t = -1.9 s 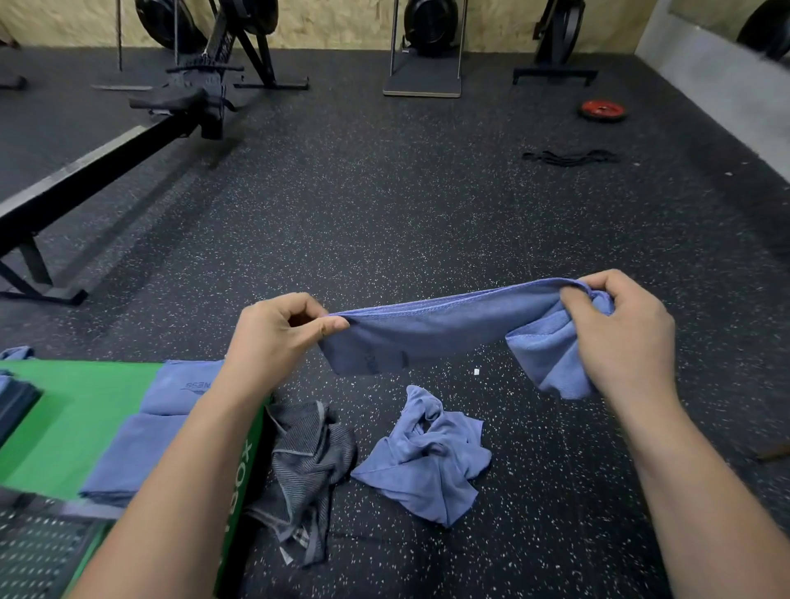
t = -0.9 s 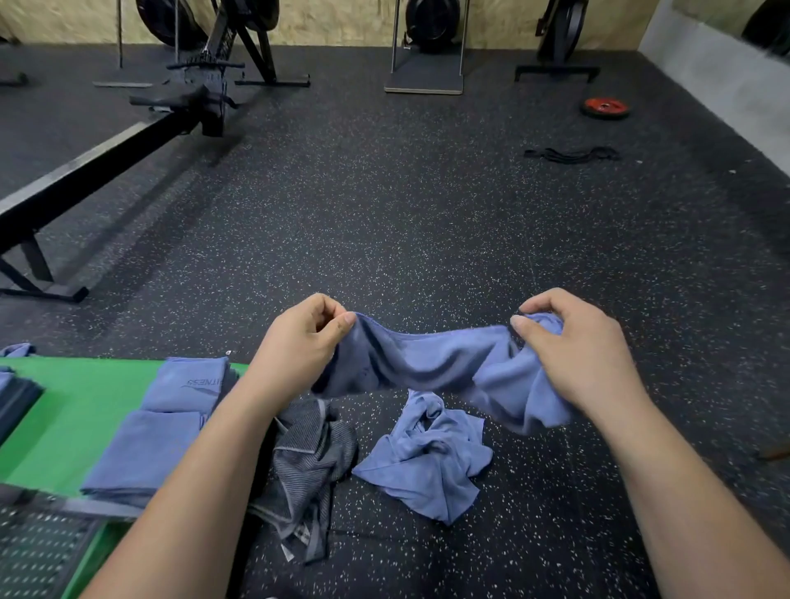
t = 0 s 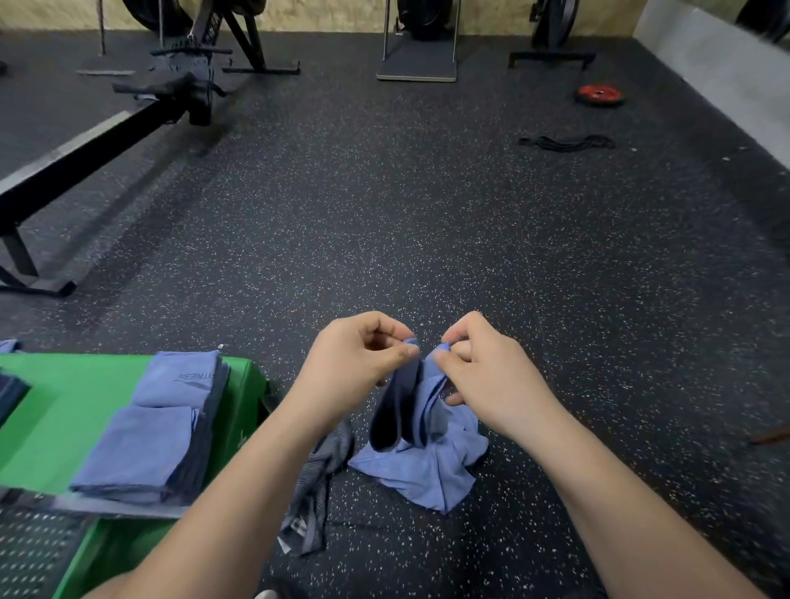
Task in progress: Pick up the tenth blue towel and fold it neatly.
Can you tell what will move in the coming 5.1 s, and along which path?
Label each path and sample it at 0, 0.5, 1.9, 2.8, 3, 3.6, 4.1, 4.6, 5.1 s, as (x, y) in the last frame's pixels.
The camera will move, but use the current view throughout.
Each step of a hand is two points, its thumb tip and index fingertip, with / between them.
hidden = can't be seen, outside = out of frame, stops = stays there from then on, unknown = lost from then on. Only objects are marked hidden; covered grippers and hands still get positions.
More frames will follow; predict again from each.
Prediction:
blue towel: (411, 401) (404, 393) (445, 360) (412, 351) (404, 351) (402, 417) (452, 370) (459, 315) (432, 310)
left hand: (413, 349)/(408, 343) (418, 344)/(415, 337) (461, 374)/(432, 365) (398, 324)/(361, 332) (382, 310)/(353, 314) (436, 360)/(414, 352) (427, 400)/(423, 378) (359, 311)/(342, 317) (309, 266)/(314, 283)
right hand: (443, 346)/(448, 346) (433, 344)/(435, 350) (455, 312)/(458, 325) (478, 301)/(477, 312) (478, 303)/(475, 313) (408, 378)/(429, 373) (460, 313)/(472, 323) (561, 251)/(565, 275) (549, 258)/(551, 284)

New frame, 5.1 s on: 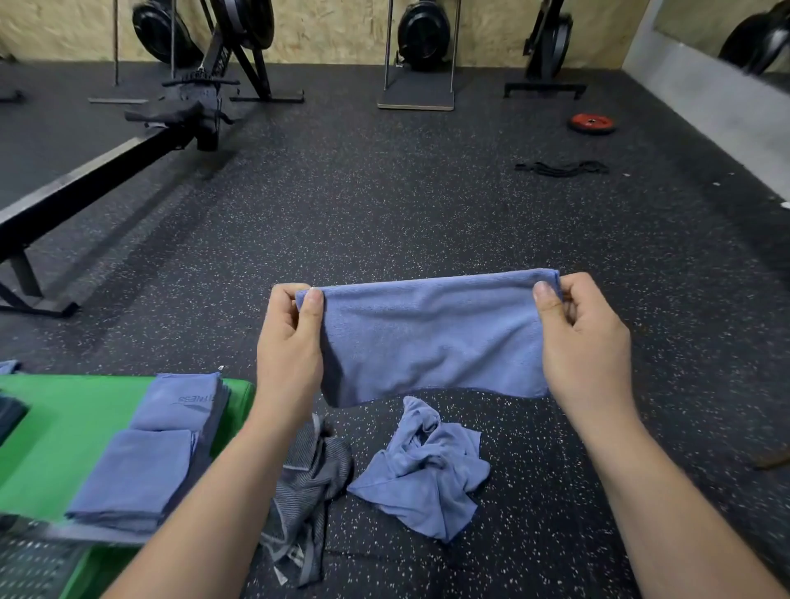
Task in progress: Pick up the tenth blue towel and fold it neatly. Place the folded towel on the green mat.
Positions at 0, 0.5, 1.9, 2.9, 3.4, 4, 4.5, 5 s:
blue towel: (432, 336) (428, 341) (421, 393) (445, 367) (454, 369) (456, 362) (425, 364) (290, 403)
left hand: (313, 293)/(317, 309) (307, 288)/(302, 300) (411, 376)/(426, 345) (379, 325)/(387, 343) (433, 417)/(410, 331) (429, 428)/(417, 342) (385, 328)/(387, 345) (253, 359)/(253, 356)
right hand: (544, 287)/(547, 312) (542, 286)/(543, 309) (439, 363)/(448, 328) (482, 304)/(493, 326) (494, 301)/(504, 325) (498, 293)/(504, 318) (458, 301)/(465, 327) (319, 406)/(319, 395)

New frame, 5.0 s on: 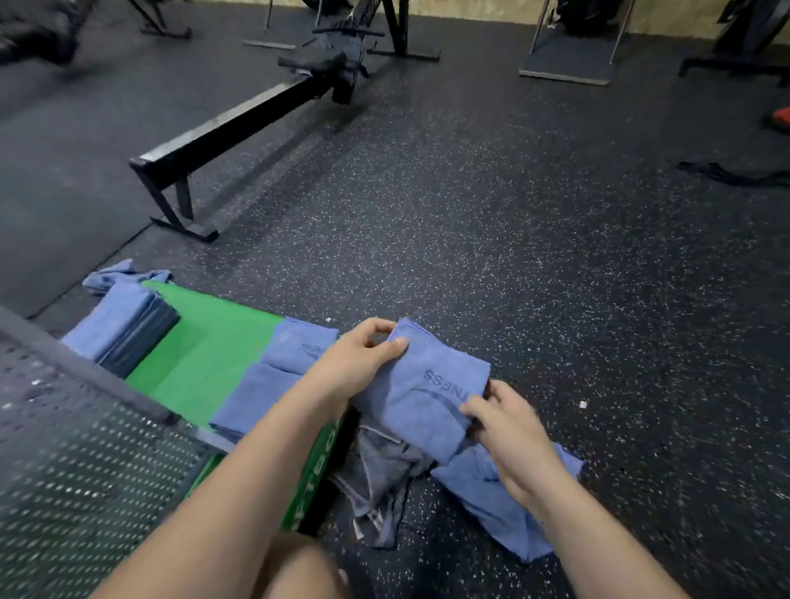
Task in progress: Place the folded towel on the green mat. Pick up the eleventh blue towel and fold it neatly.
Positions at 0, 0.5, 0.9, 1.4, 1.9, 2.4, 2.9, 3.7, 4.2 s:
blue towel: (423, 390) (276, 405) (272, 400) (259, 399) stops
blue towel: (504, 509) (504, 509) (504, 509) (504, 509) (504, 491) (500, 491) (501, 476) (601, 477) (662, 529)
left hand: (406, 340)/(404, 337) (254, 370)/(254, 367) (249, 371)/(241, 362) (404, 410)/(408, 397) (479, 469)/(488, 454) (476, 473)/(474, 466) (497, 452)/(483, 446) (609, 420)/(604, 415) (712, 405)/(706, 400)
right hand: (459, 405)/(458, 392) (303, 406)/(310, 395) (307, 416)/(308, 401) (482, 459)/(472, 454) (517, 494)/(519, 481) (504, 492)/(512, 478) (509, 485)/(514, 482) (621, 391)/(625, 383) (675, 482)/(690, 471)

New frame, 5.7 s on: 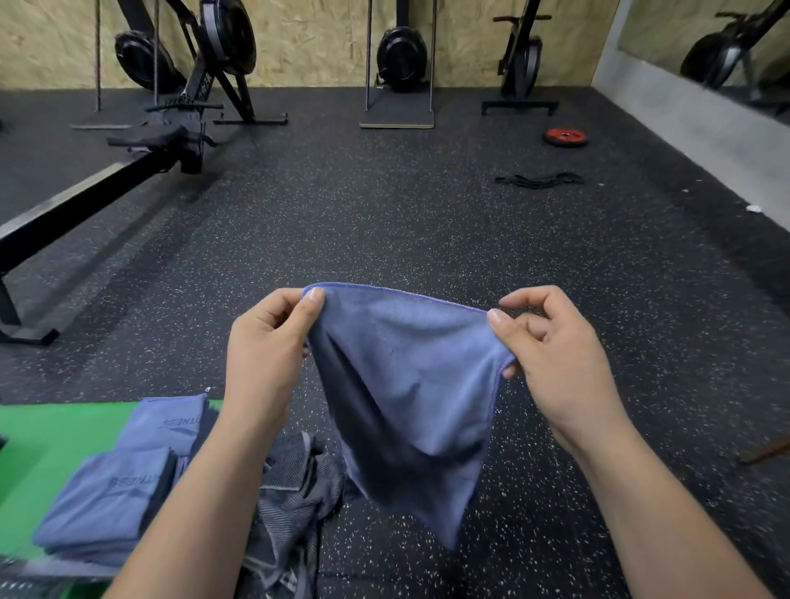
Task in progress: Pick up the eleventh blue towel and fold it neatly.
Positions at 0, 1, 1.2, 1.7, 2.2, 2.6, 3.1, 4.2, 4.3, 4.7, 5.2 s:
blue towel: (411, 398) (423, 422) (430, 431) (415, 413) (422, 404) (438, 439) (490, 452) (474, 364) (473, 373) (441, 443) (453, 442)
left hand: (317, 294)/(326, 308) (425, 342)/(437, 336) (442, 354)/(447, 336) (387, 325)/(398, 328) (394, 341)/(409, 336) (431, 361)/(424, 349) (464, 393)/(450, 378) (351, 368)/(347, 359) (359, 372)/(356, 363) (423, 391)/(424, 388) (446, 423)/(422, 424)
right hand: (495, 314)/(502, 312) (447, 352)/(452, 359) (453, 345)/(462, 357) (453, 363)/(493, 388) (438, 375)/(465, 325) (446, 367)/(456, 378) (476, 347)/(475, 358) (588, 274)/(578, 281) (579, 280)/(571, 290) (435, 418)/(445, 359) (462, 403)/(473, 398)

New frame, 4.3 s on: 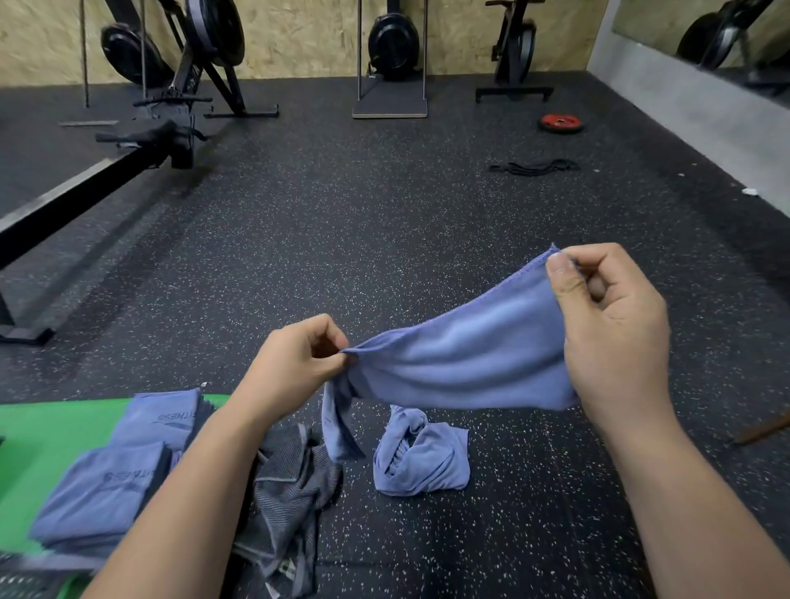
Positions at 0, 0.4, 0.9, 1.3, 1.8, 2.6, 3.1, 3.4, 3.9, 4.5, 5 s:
blue towel: (457, 358) (425, 429) (438, 428) (442, 389) (451, 357) (462, 352) (459, 343) (458, 338) (439, 375) (413, 442) (397, 443)
left hand: (346, 361)/(342, 353) (408, 378)/(408, 375) (430, 409)/(407, 411) (415, 381)/(388, 387) (337, 367)/(332, 363) (328, 374)/(325, 369) (317, 355)/(303, 357) (306, 338)/(293, 344) (310, 316)/(310, 321) (410, 365)/(405, 369) (419, 379)/(418, 370)
right hand: (559, 261)/(551, 271) (417, 404)/(429, 346) (445, 389)/(457, 384) (482, 359)/(487, 350) (514, 323)/(522, 325) (550, 309)/(557, 317) (560, 303)/(566, 313) (557, 305)/(562, 310) (520, 315)/(531, 314) (420, 374)/(413, 374) (438, 380)/(415, 366)

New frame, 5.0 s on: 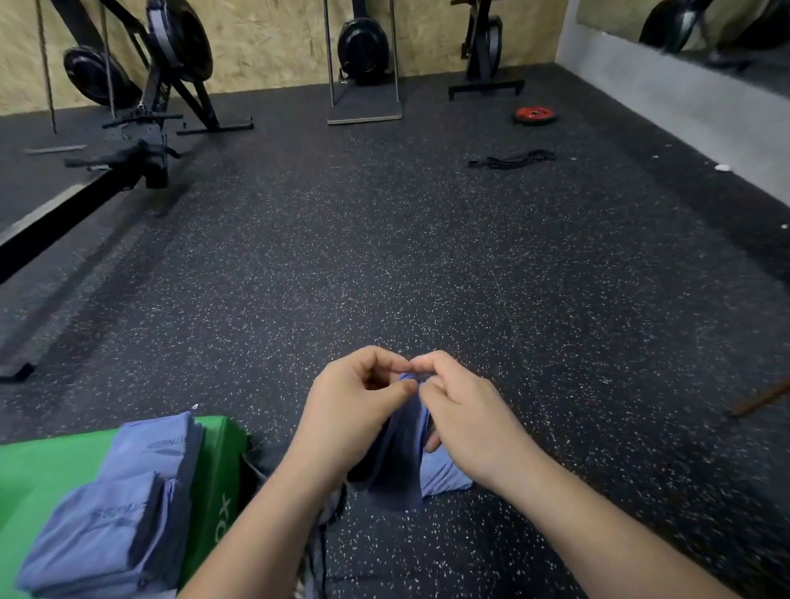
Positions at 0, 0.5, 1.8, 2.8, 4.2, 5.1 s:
blue towel: (395, 451) (390, 433) (412, 388) (394, 381) (441, 360) (417, 353)
left hand: (412, 382)/(410, 372) (405, 375)/(399, 354) (431, 393)/(402, 392) (356, 350)/(340, 353) (375, 390)/(345, 391) (323, 325)/(318, 346)
right hand: (431, 382)/(406, 369) (420, 374)/(422, 357) (418, 354)/(423, 359) (447, 333)/(448, 336) (485, 287)/(488, 291) (491, 292)/(503, 299)

